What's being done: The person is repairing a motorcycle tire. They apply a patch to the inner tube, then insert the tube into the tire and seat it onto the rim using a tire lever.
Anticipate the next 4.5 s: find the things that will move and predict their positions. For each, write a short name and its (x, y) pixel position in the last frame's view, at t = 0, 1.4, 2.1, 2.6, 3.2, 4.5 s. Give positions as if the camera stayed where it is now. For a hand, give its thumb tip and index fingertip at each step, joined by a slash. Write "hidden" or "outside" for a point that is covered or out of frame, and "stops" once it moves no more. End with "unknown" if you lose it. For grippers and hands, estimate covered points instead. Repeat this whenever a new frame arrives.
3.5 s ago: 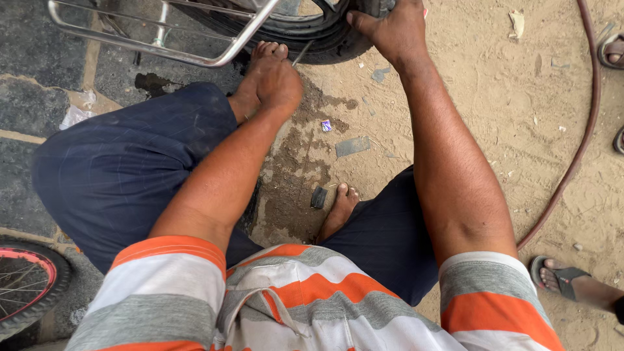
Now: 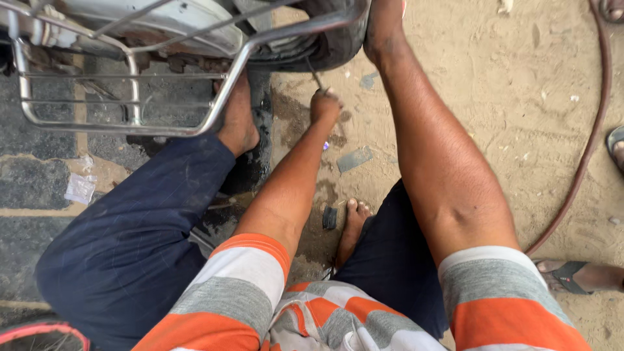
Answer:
metal tire lever: (326, 99) (239, 109) (220, 96) (221, 122) (239, 115) (311, 103)
black motorcycle tire: (330, 41) (327, 39) (312, 48) (327, 41) (342, 34) (327, 35)
left hand: (333, 93)/(337, 99) (257, 85)/(233, 80) (252, 79)/(244, 80) (247, 113)/(228, 68) (255, 103)/(229, 68) (316, 93)/(317, 97)
right hand: outside outside outside (296, 106)/(303, 90) (309, 83)/(309, 58) outside

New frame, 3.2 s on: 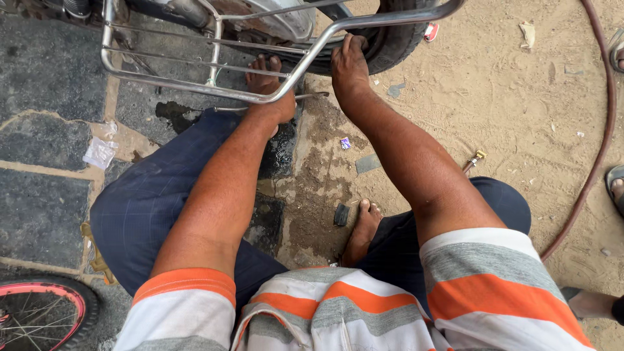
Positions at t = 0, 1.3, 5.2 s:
metal tire lever: (272, 101) (344, 101) (375, 102)
left hand: (290, 92)/(271, 53) (351, 92)/(350, 96) (375, 84)/(377, 85)
right hand: (344, 82)/(348, 58) outside outside

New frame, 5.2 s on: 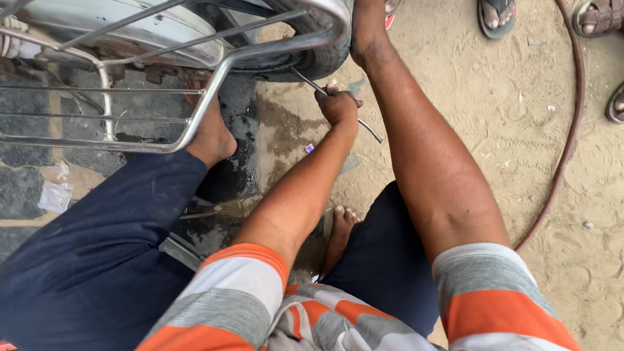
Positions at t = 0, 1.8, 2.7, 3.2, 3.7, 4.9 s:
metal tire lever: (338, 103) (358, 102) (293, 149) (246, 86) (348, 105) (249, 91)
left hand: (336, 86)/(338, 86) (341, 84)/(343, 84) (311, 132)/(310, 132) (271, 81)/(270, 77) (343, 90)/(346, 91) (265, 87)/(267, 76)

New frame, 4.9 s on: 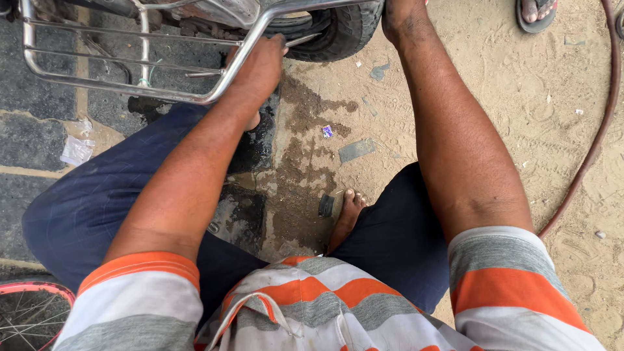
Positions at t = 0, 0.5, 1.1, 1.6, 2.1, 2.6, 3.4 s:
metal tire lever: (255, 59) (297, 78) (320, 93) (319, 138) (269, 83) (263, 153) (282, 190)
black motorcycle tire: hidden hidden (336, 32) (329, 26) (341, 25) (356, 23) outside
left hand: (273, 56)/(275, 46) (310, 68)/(307, 69) (328, 80)/(330, 83) (340, 134)/(339, 135) (285, 73)/(279, 67) (286, 163)/(285, 162) (289, 223)/(292, 212)

